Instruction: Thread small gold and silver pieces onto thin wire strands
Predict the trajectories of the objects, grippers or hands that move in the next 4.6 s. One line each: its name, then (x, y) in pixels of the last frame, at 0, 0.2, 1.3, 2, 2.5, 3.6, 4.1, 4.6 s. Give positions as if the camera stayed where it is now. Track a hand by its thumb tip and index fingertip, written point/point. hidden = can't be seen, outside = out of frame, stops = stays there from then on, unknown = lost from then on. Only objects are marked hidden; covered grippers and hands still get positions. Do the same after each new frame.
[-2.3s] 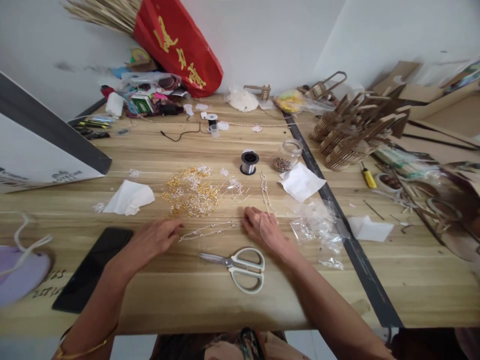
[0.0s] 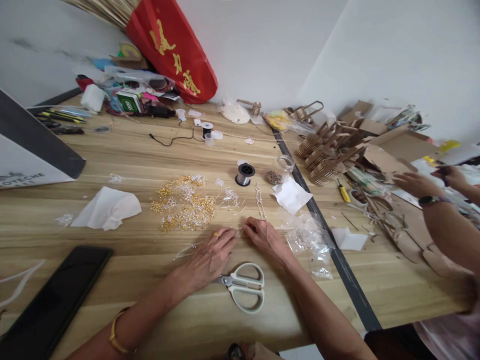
thin beaded wire strand: (238, 231) (239, 230) (236, 233) (231, 232) (230, 233) (219, 239) (236, 232) (241, 228)
left hand: (230, 253)/(240, 242) (234, 257)/(241, 241) (228, 251)/(236, 246) (224, 246)/(224, 251) (223, 242)/(220, 247) (211, 232)/(209, 237) (233, 234)/(225, 246) (235, 253)/(243, 238)

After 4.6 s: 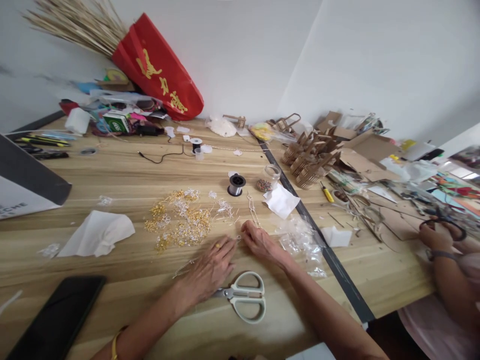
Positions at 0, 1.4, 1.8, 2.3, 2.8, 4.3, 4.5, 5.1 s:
thin beaded wire strand: (237, 238) (209, 257) (207, 258) (211, 255) (218, 251) (213, 253) stops
left hand: (234, 264)/(240, 248) (203, 233)/(205, 237) (202, 231)/(209, 226) (221, 232)/(222, 233) (229, 227)/(227, 233) (197, 208)/(193, 210) (179, 203)/(175, 204) (176, 210)/(178, 199)
right hand: (246, 235)/(242, 233) (219, 229)/(218, 232) (221, 231)/(221, 232) (224, 232)/(225, 233) (236, 230)/(231, 225) (245, 236)/(242, 238) stops

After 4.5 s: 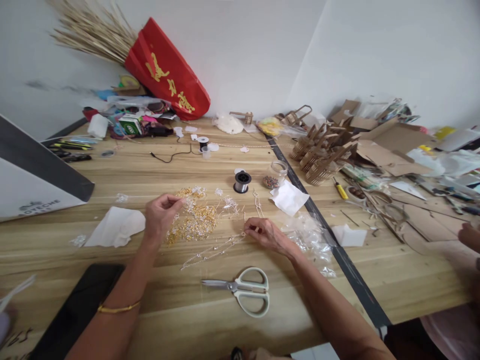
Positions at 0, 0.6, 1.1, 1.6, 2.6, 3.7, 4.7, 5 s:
thin beaded wire strand: (216, 248) (215, 249) (226, 247) (223, 245) (214, 249) (213, 249) (213, 249) (219, 244)
left hand: (184, 200)/(181, 201) (183, 206)/(184, 196) (234, 236)/(234, 240) (221, 233)/(222, 236) (231, 263)/(234, 269) (231, 266)/(234, 274) (227, 265)/(232, 271) (225, 259)/(229, 264)
right hand: (248, 232)/(245, 235) (246, 232)/(243, 235) (245, 236)/(242, 240) (249, 236)/(246, 240) (240, 265)/(238, 267) (242, 270)/(239, 268) (243, 265)/(240, 270) (240, 259)/(238, 263)

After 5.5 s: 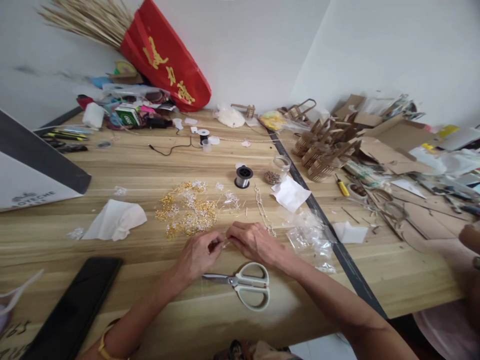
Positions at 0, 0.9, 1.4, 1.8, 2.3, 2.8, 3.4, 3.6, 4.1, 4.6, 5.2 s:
thin beaded wire strand: (225, 241) (209, 247) (209, 247) (209, 246) (210, 247) (211, 247) (209, 247) (208, 247) (210, 248) (215, 247) (209, 248)
left hand: (219, 243)/(222, 247) (205, 228)/(205, 231) (207, 222)/(210, 224) (206, 223)/(208, 226) (209, 222)/(209, 227) (210, 223)/(210, 227) (199, 219)/(203, 218) (196, 217)/(199, 217) (206, 227)/(209, 227) (217, 235)/(215, 239) (192, 216)/(193, 217)
right hand: (230, 238)/(230, 242) (214, 227)/(213, 230) (222, 218)/(219, 220) (221, 220)/(218, 222) (221, 221)/(218, 223) (220, 222)/(217, 224) (223, 218)/(221, 220) (225, 214)/(224, 217) stops

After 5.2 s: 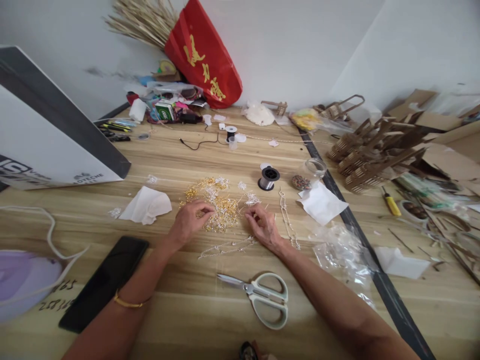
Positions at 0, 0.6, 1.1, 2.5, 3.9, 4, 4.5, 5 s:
left hand: (214, 212)/(215, 214) (208, 216)/(210, 219) (213, 215)/(215, 218) (214, 217)/(215, 220) (223, 218)/(223, 218) (226, 219)/(226, 218) (238, 221)/(238, 221) (241, 216)/(238, 216)

